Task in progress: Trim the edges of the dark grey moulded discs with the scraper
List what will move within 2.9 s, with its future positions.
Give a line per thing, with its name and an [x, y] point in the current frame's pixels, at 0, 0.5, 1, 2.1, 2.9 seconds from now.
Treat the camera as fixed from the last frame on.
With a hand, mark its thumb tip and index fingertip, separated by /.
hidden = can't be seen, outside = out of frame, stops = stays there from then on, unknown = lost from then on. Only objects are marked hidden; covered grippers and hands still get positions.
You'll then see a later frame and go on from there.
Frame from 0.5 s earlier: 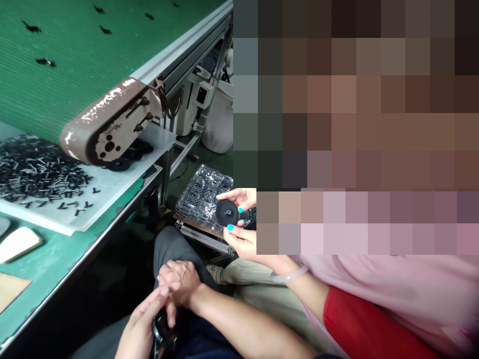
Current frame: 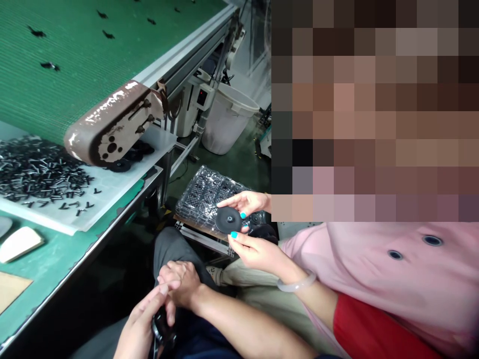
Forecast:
dark grey moulded disc: hidden hidden [157, 327] [195, 270] [210, 258]
dark grey moulded disc: [162, 330] [150, 330] [140, 335] [167, 336] [190, 310]
left hand: [179, 256]/[181, 265] [159, 277]/[168, 278] [149, 277]/[158, 275] [181, 265]/[191, 257] [200, 250]/[206, 247]

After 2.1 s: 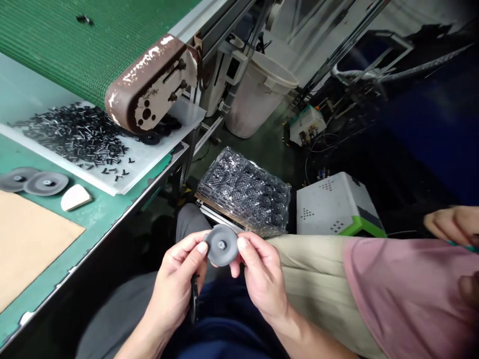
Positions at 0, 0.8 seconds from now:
dark grey moulded disc: [222, 245] [237, 238]
dark grey moulded disc: [195, 298] [216, 281]
left hand: [210, 239]/[217, 233] [228, 228]/[232, 226]
right hand: [239, 239]/[230, 253] [256, 233]/[245, 247]

